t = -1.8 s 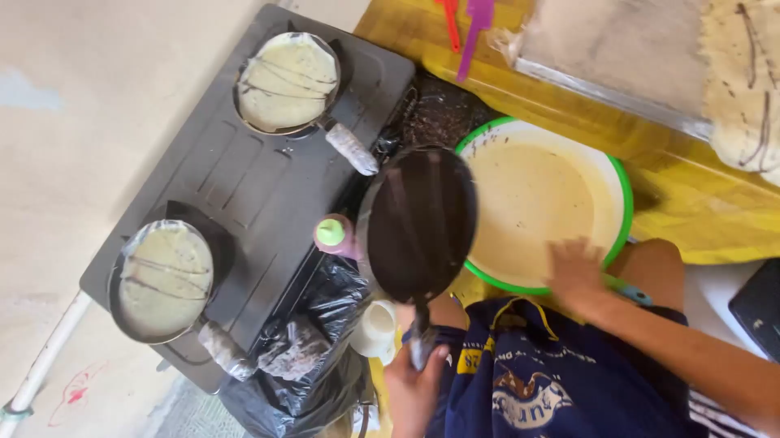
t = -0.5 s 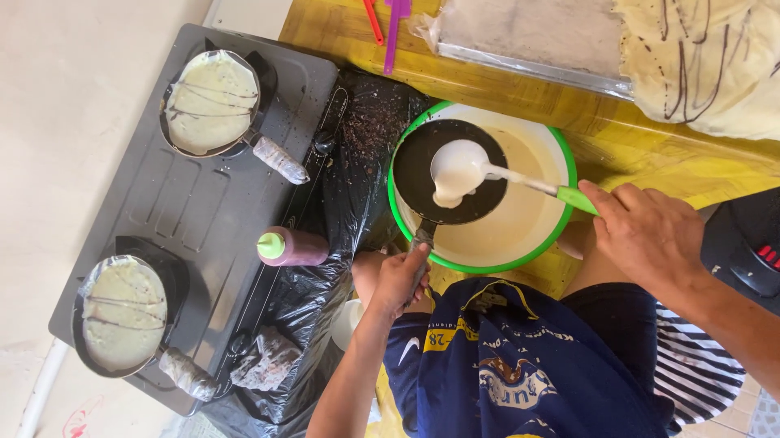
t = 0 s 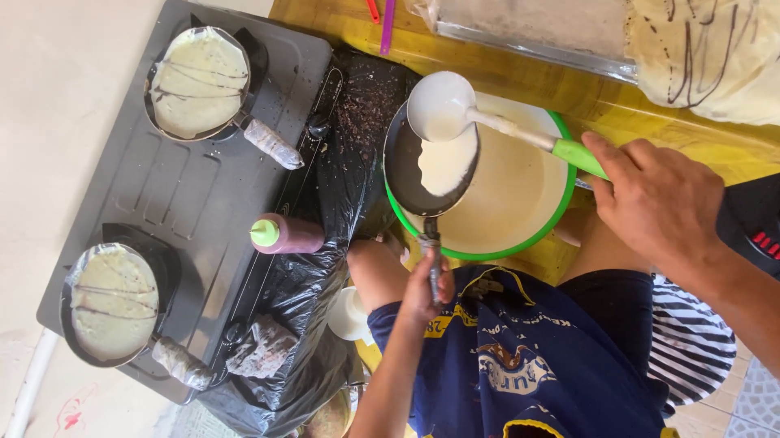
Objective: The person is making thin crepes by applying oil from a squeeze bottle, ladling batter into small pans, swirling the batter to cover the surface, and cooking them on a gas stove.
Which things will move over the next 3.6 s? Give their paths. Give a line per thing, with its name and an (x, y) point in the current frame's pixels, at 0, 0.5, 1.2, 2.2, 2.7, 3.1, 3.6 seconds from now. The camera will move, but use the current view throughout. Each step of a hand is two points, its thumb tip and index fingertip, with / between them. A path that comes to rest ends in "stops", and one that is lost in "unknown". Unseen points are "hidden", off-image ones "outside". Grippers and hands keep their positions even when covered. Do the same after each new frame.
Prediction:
small frying pan with wrapped handle: (431, 158) (461, 123) (520, 177) (480, 164) (457, 162) (490, 170) (447, 180)
ladle with green handle: (512, 129) (521, 167) (588, 152) (546, 157) (572, 181) (533, 221) hidden
left hand: (432, 251)/(444, 269) (459, 223)/(467, 244) (478, 262)/(466, 282) (451, 246)/(445, 266) (431, 247)/(408, 269) (428, 252)/(410, 267) (452, 256)/(443, 279)
right hand: (592, 177)/(590, 140) (622, 210)/(589, 183) (648, 217)/(651, 177) (591, 209)/(590, 177) (608, 226)/(609, 197) (560, 241)/(557, 235) (509, 203)/(512, 199)

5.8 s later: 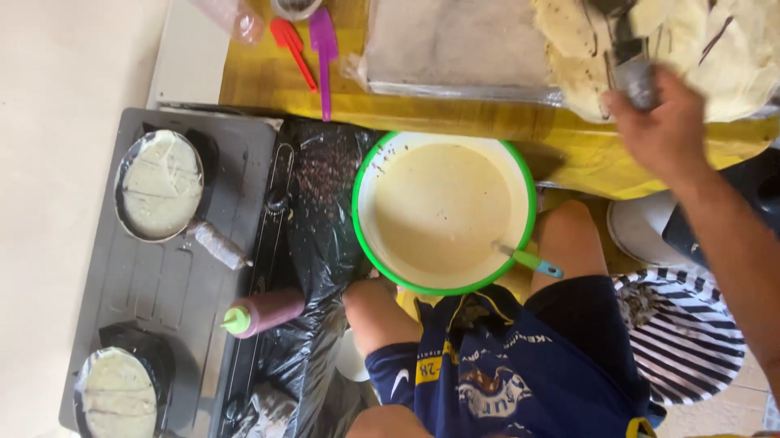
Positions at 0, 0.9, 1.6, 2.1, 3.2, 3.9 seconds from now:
small frying pan with wrapped handle: (609, 12) hidden (441, 260) (419, 255) (381, 263) (416, 236)
ladle with green handle: (518, 254) (518, 254) (518, 254) hidden (511, 263) (495, 250)
squeeze bottle with green cap: (264, 311) (265, 317) (475, 246) (525, 286) (271, 306) (271, 306)
right hand: (609, 100)/(616, 87) (271, 348)/(263, 293) (475, 283)/(481, 246) (490, 304)/(501, 252) (547, 255)/(540, 253) (569, 261)/(547, 233)

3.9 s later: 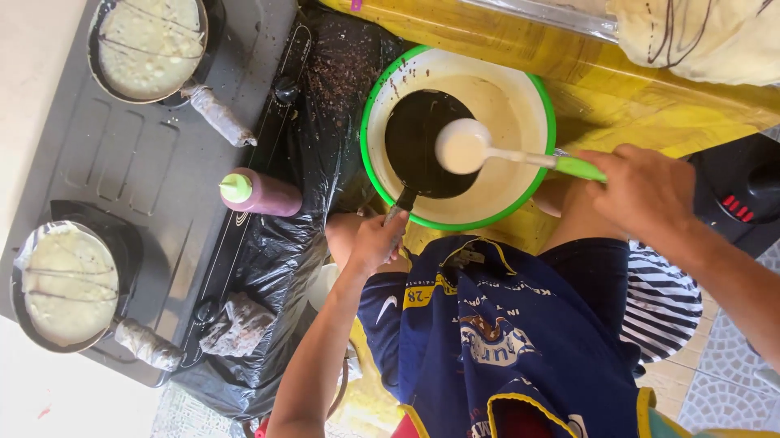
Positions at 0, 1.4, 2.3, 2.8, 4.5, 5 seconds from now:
small frying pan with wrapped handle: (431, 144) (471, 155) (508, 122) (496, 123) (461, 144) (219, 124)
small frying pan with wrapped handle: (67, 286) (67, 286) (67, 286) (67, 286) (67, 286) outside
ladle with green handle: (524, 157) (522, 137) (533, 121) (596, 101) (531, 207) (531, 207)
left hand: (405, 212)/(397, 238) (447, 212)/(435, 234) (489, 244)/(472, 254) (470, 236)/(455, 250) (461, 230)/(455, 236) (274, 243)/(291, 251)
right hand: (592, 182)/(576, 152) (581, 180)/(574, 145) (612, 164)/(590, 140) (656, 166)/(660, 131) (268, 316)/(267, 296) (42, 385)/(74, 372)

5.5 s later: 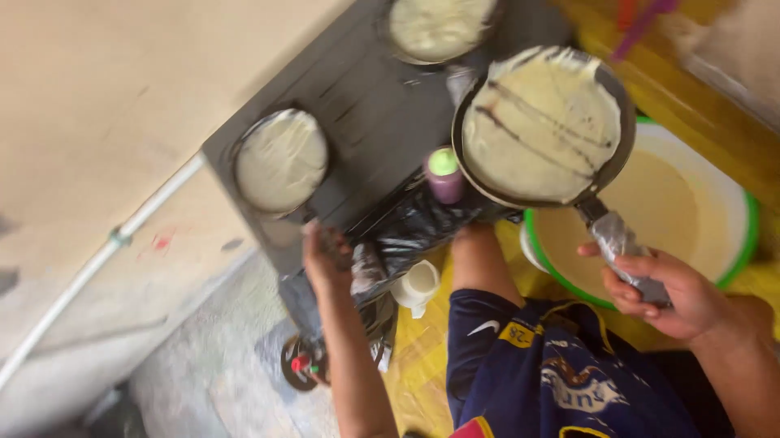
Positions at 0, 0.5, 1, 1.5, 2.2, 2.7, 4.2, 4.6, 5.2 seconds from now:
small frying pan with wrapped handle: (544, 129) outside outside (516, 130) (393, 214) (647, 269) (540, 202) (594, 227) (634, 219)
ladle with green handle: (687, 327) (687, 327) (687, 327) (687, 327) (687, 327) (687, 327) (687, 327) (709, 284) (743, 272)
squeeze bottle with green cap: (445, 175) (445, 175) (445, 175) (473, 178) (517, 183) (717, 316) (461, 179) stops
left hand: (306, 229)/(326, 230) (431, 288)/(452, 308) (483, 287)/(495, 306) (568, 297)/(556, 268) (432, 346)/(429, 334) (574, 345)/(547, 345) (503, 315)/(485, 326) (535, 290)/(503, 307) (567, 263)/(543, 278)
right hand: (621, 265)/(581, 256) outside outside (620, 265)/(564, 262) (493, 196)/(509, 164) (672, 318)/(708, 287) (630, 294)/(625, 296) (723, 322)/(735, 320) outside

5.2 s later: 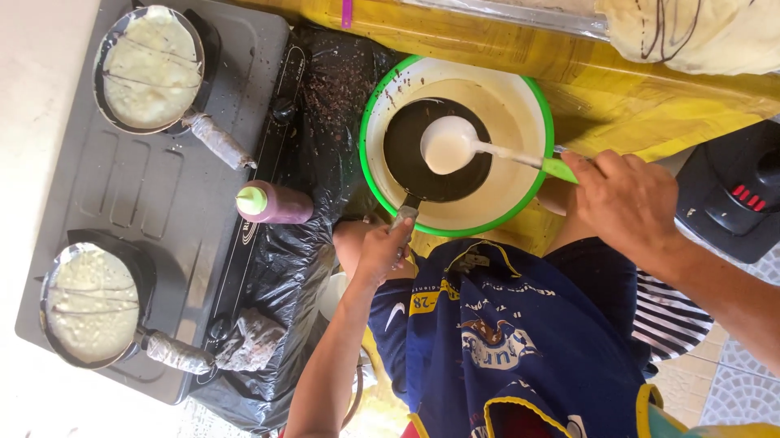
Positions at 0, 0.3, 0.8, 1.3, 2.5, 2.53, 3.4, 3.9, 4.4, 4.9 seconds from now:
small frying pan with wrapped handle: (150, 71) (150, 71) (150, 71) (150, 71) (150, 71) (150, 71) (150, 71) (157, 67) outside (647, 9)
small frying pan with wrapped handle: (436, 150) (411, 141) (423, 107) (488, 158) (444, 129) (444, 129) (441, 128) (407, 112) (149, 63) (156, 79)
ladle with green handle: (512, 156) (507, 117) (515, 139) (541, 140) (527, 189) (525, 190) (536, 207) stops
left hand: (411, 218)/(402, 243) (394, 218)/(396, 238) (451, 222)/(447, 232) (460, 222)/(446, 242) (408, 232)/(379, 239) (408, 232)/(379, 240) (398, 231)/(387, 238) (418, 216)/(424, 233) (232, 114)/(251, 126) (248, 137)/(297, 135)
right hand: (591, 175)/(566, 156) (600, 143)/(564, 129) (616, 158)/(576, 144) (609, 185)/(595, 149) (566, 226)/(557, 201) (561, 225)/(556, 203) (517, 176)/(508, 167) (193, 133)/(212, 139) (460, 40)/(421, 32) (667, 154)/(640, 135)

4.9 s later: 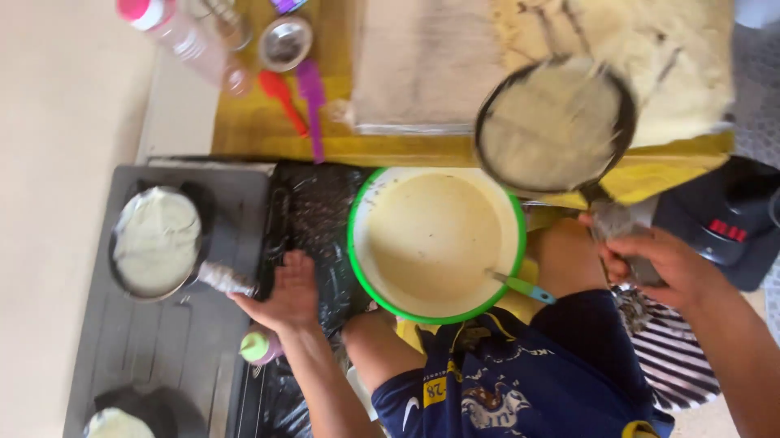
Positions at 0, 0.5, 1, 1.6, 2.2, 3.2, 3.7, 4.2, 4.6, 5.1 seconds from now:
small frying pan with wrapped handle: (555, 125) (565, 59) (450, 63) (212, 416) (375, 311) (326, 299) outside (400, 296) (400, 270) (390, 260)
ladle with green handle: (518, 285) (518, 285) (518, 285) (518, 285) (518, 285) (518, 285) (518, 285) (500, 272) (508, 252) (458, 265)
squeeze bottle with green cap: (261, 346) (261, 346) (261, 346) (280, 335) (448, 309) (414, 264) (268, 351) stops
left hand: (238, 292)/(283, 269) (411, 313)/(442, 311) (452, 290)/(448, 274) outside (402, 405)/(403, 430) (378, 415)/(383, 429) outside (410, 383)/(409, 406) (394, 352)/(377, 367) (384, 332)/(391, 357)
right hand: (608, 244)/(583, 224) (659, 127)/(652, 90) (520, 189)/(535, 188) (303, 358)/(289, 290) (425, 332)/(432, 276) (404, 291)/(415, 236) (301, 371)/(289, 309) (526, 269)/(532, 277) (582, 252)/(556, 231) (540, 261)/(512, 255)

